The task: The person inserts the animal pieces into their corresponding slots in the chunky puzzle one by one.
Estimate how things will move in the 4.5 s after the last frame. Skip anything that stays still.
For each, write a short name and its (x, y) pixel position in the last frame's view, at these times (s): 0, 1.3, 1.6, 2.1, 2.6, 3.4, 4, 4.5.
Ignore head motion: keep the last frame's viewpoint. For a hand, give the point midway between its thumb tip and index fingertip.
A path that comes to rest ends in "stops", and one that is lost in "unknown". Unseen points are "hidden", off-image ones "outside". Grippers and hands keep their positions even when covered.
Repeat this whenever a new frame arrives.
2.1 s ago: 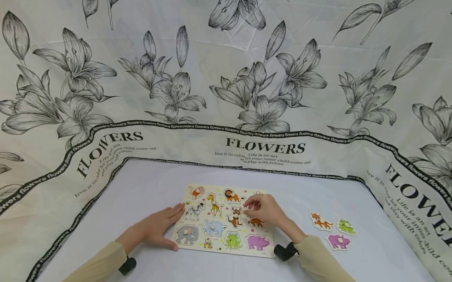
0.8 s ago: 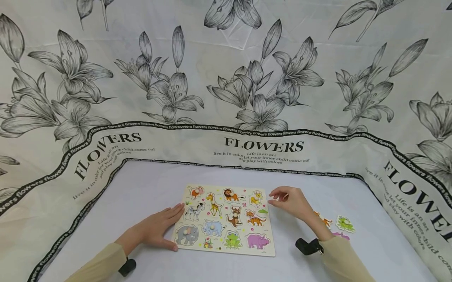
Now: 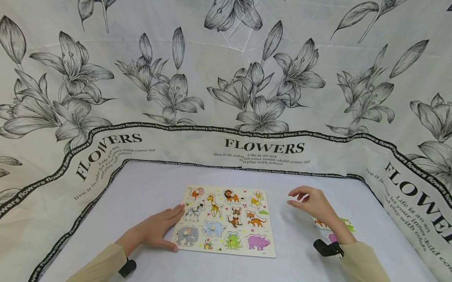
orange fox puzzle piece: (320, 223) (320, 223) (320, 223) (320, 221) (320, 221) (320, 221) (316, 219) (308, 217)
right hand: (295, 198) (320, 207) (323, 211) (325, 216) (325, 218) (326, 219) (323, 218) (315, 216)

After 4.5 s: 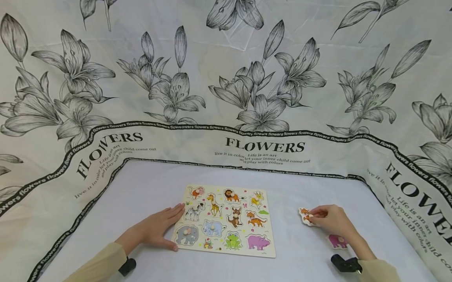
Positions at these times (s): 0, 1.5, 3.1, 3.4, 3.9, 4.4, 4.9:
orange fox puzzle piece: (309, 217) (281, 215) (256, 217) stops
right hand: (316, 216) (288, 214) (264, 216) (262, 217) stops

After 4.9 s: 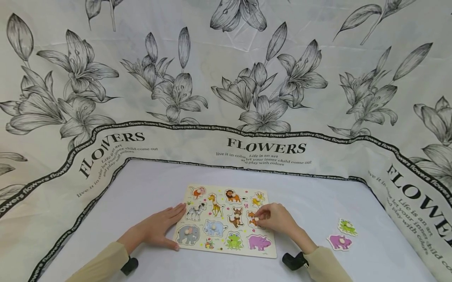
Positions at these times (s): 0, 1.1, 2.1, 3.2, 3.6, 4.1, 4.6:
right hand: (263, 219) (282, 221) (312, 216) (338, 213) (346, 216) (351, 221) (351, 222)

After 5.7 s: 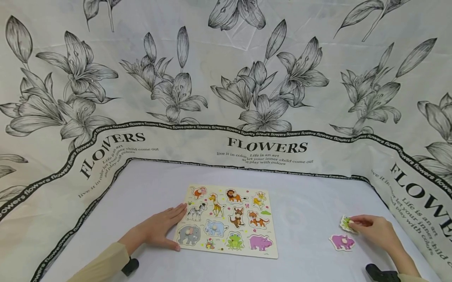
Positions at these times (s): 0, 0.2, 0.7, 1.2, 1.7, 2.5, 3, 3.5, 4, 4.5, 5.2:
green frog puzzle piece: (348, 224) (346, 222) (328, 215) (313, 216) (305, 220) (287, 226) (278, 227) (265, 230) (253, 235) (242, 237) (235, 240)
right hand: (355, 219) (352, 217) (334, 213) (320, 213) (311, 216) (293, 222) (283, 224) (271, 228) (258, 231) (247, 233) (241, 237)

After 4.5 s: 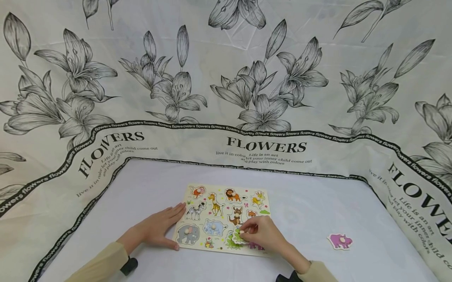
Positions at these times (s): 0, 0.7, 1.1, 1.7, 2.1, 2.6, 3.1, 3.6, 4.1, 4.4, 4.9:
green frog puzzle piece: (241, 236) (234, 239) stops

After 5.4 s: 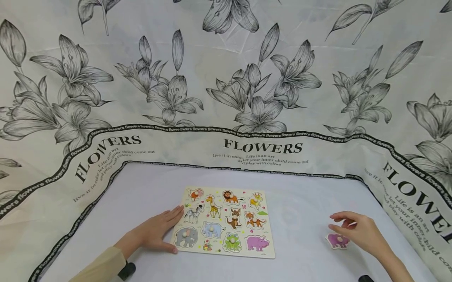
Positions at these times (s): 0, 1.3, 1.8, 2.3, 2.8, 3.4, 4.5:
purple hippo puzzle piece: (338, 240) (337, 241) (336, 241) (337, 241) (337, 241) (337, 241) (325, 235)
right hand: (335, 221) (342, 237) (342, 238) (342, 238) (342, 238) (343, 238) (332, 232)

